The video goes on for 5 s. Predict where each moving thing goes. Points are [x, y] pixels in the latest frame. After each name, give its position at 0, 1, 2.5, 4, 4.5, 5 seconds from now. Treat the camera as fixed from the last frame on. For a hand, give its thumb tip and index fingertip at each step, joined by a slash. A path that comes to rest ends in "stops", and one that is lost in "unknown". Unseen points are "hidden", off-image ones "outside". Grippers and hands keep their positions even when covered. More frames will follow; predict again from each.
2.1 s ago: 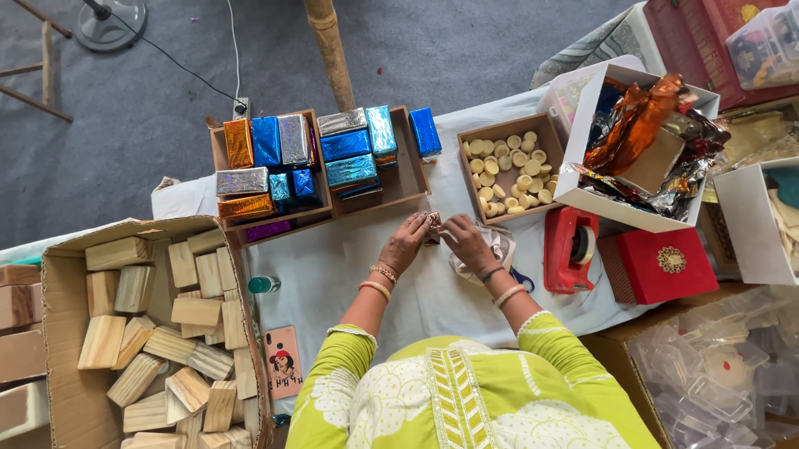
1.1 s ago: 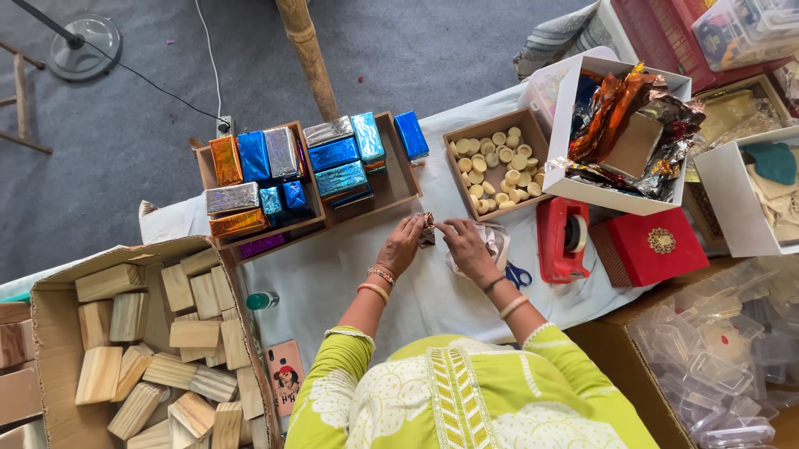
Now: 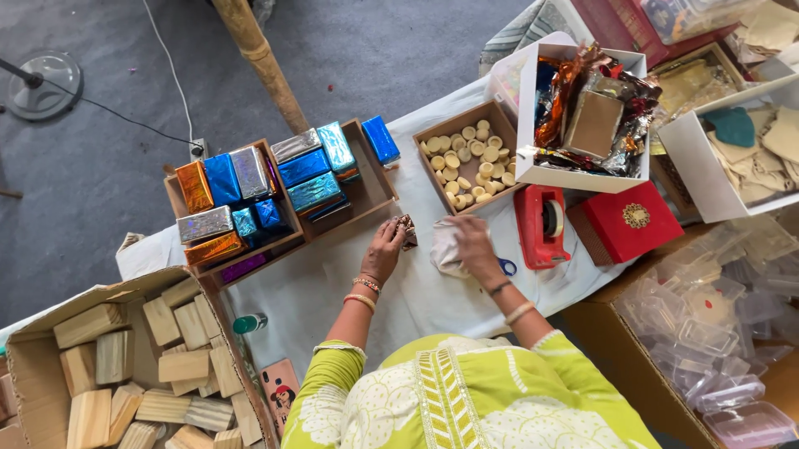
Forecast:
right hand: [456, 236]/[446, 218] [562, 249]/[565, 247] [469, 277]/[473, 273] [401, 227]/[407, 219] [408, 232]/[408, 221] [411, 230]/[406, 219]

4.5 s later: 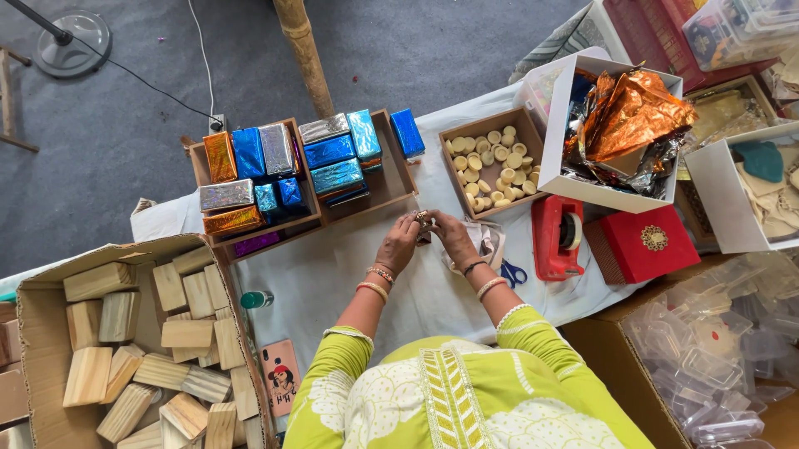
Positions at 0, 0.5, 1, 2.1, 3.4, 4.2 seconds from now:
left hand: [413, 233]/[417, 224] [426, 230]/[421, 209] [403, 227]/[398, 219] [428, 235]/[424, 218] [432, 236]/[417, 213] [433, 233]/[426, 222]
right hand: [428, 226]/[428, 215] [430, 225]/[427, 213] [448, 236]/[457, 221] [440, 229]/[434, 216] [420, 225]/[417, 222] [437, 223]/[435, 217]

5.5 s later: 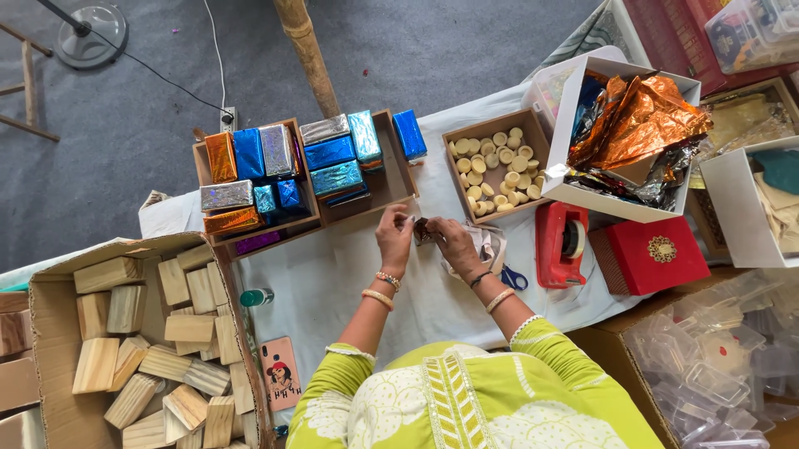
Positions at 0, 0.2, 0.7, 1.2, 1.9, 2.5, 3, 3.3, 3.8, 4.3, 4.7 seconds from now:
left hand: [413, 219]/[406, 209] [422, 233]/[406, 227] [422, 234]/[416, 233] [428, 239]/[428, 231] [423, 251]/[428, 231] [422, 252]/[428, 233] [426, 258]/[430, 237] [419, 246]/[420, 226] [419, 245]/[427, 230] stops
right hand: [434, 233]/[430, 224] [434, 232]/[430, 222] [434, 233]/[430, 217] [434, 233]/[430, 214] [439, 226]/[435, 212] [431, 231]/[430, 226] [439, 243]/[428, 230] stops

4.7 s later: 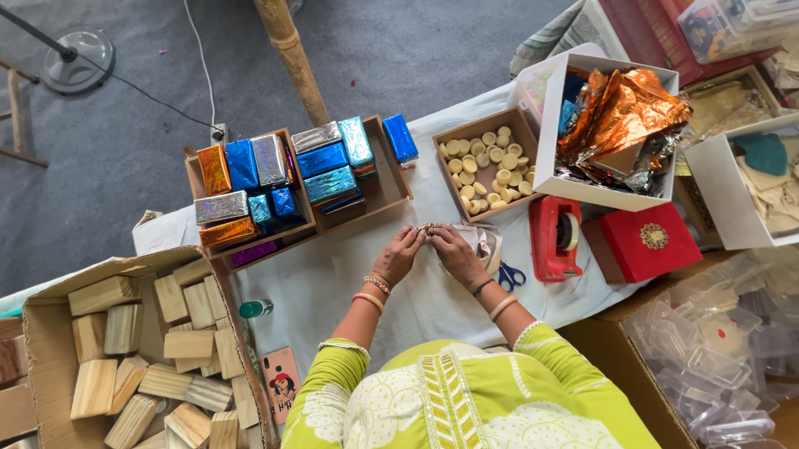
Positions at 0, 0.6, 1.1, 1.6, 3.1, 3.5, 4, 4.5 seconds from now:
right hand: [437, 245]/[426, 237] [585, 260]/[587, 256] [572, 262]/[576, 261] [579, 264]/[584, 265] [424, 228]/[430, 227] [422, 230]/[431, 218] [424, 235]/[429, 225] [444, 246]/[445, 227]

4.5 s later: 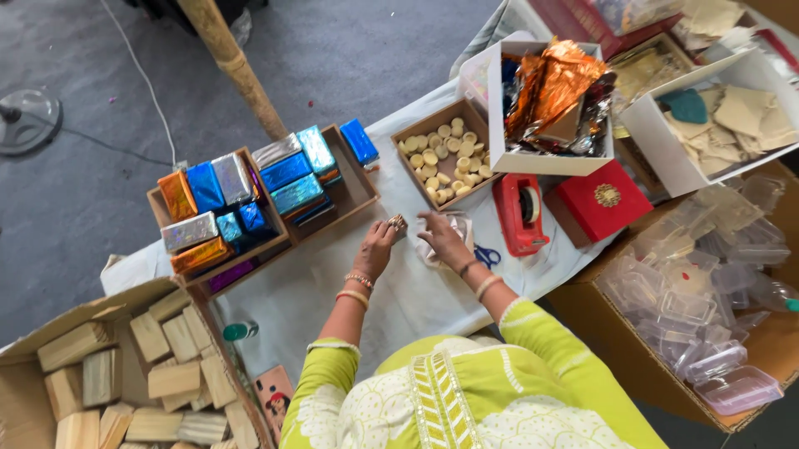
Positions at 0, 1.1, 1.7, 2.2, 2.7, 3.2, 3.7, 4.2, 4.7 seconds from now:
copper-brown foil-wrapped block: [396, 226] [397, 226] [396, 225] [395, 231] [395, 224] [393, 226] [404, 226] [390, 244] [374, 233]
pale pink cloth: [448, 241] [500, 204] [472, 240] stops
blue-handled scissors: [486, 256] [570, 223] [692, 150] [703, 150] [706, 159] hidden hidden hidden hidden
left hand: [388, 242]/[394, 231] [393, 238]/[390, 232] [390, 236]/[388, 231] [389, 241]/[386, 235] [390, 236]/[389, 228] [395, 234]/[383, 214] [407, 258]/[414, 240] [386, 259]/[375, 245] [349, 285]/[334, 275]
right hand: [417, 239]/[415, 220] [573, 236]/[564, 217] [675, 157]/[698, 139] [693, 159]/[706, 146] [697, 163]/[712, 153] [475, 224]/[473, 216] [420, 219]/[408, 223] [407, 233]/[404, 220] [391, 220]/[382, 219]

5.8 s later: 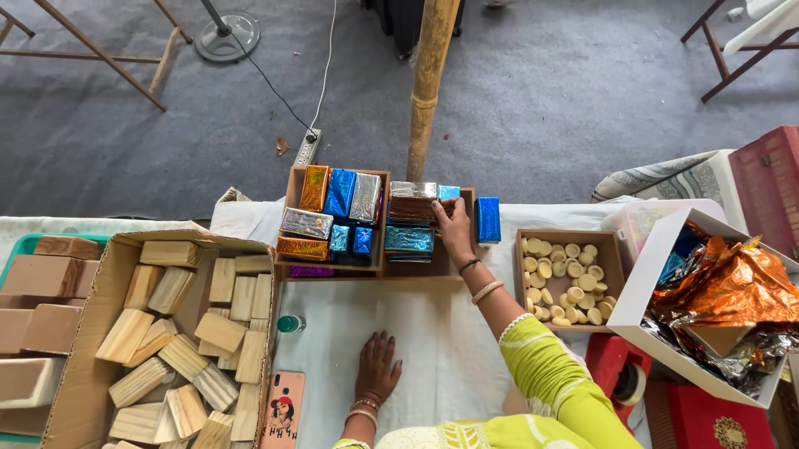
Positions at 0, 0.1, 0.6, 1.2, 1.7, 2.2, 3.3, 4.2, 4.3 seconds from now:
pale pink cloth: hidden hidden hidden [560, 369] [580, 385] [557, 381] [532, 385] [439, 400] [418, 414]
plain wooden block: [186, 409] [186, 409] [186, 409] [186, 409] [186, 409] [186, 409] [180, 408] [403, 351] [454, 346]
left hand: [400, 360]/[392, 336] [400, 360]/[392, 335] [401, 359]/[393, 335] [401, 355]/[396, 333] [393, 371]/[392, 342] [255, 366]/[235, 358] [206, 397]/[163, 416] [381, 354]/[403, 343] [418, 363]/[437, 339]
right hand: [435, 201]/[441, 204] [435, 202]/[441, 203] [439, 208]/[452, 204] [553, 365]/[558, 354] [611, 382]/[616, 371] [529, 399]/[541, 365] [539, 390]/[545, 374] [434, 395]/[445, 368] [412, 408]/[414, 383]

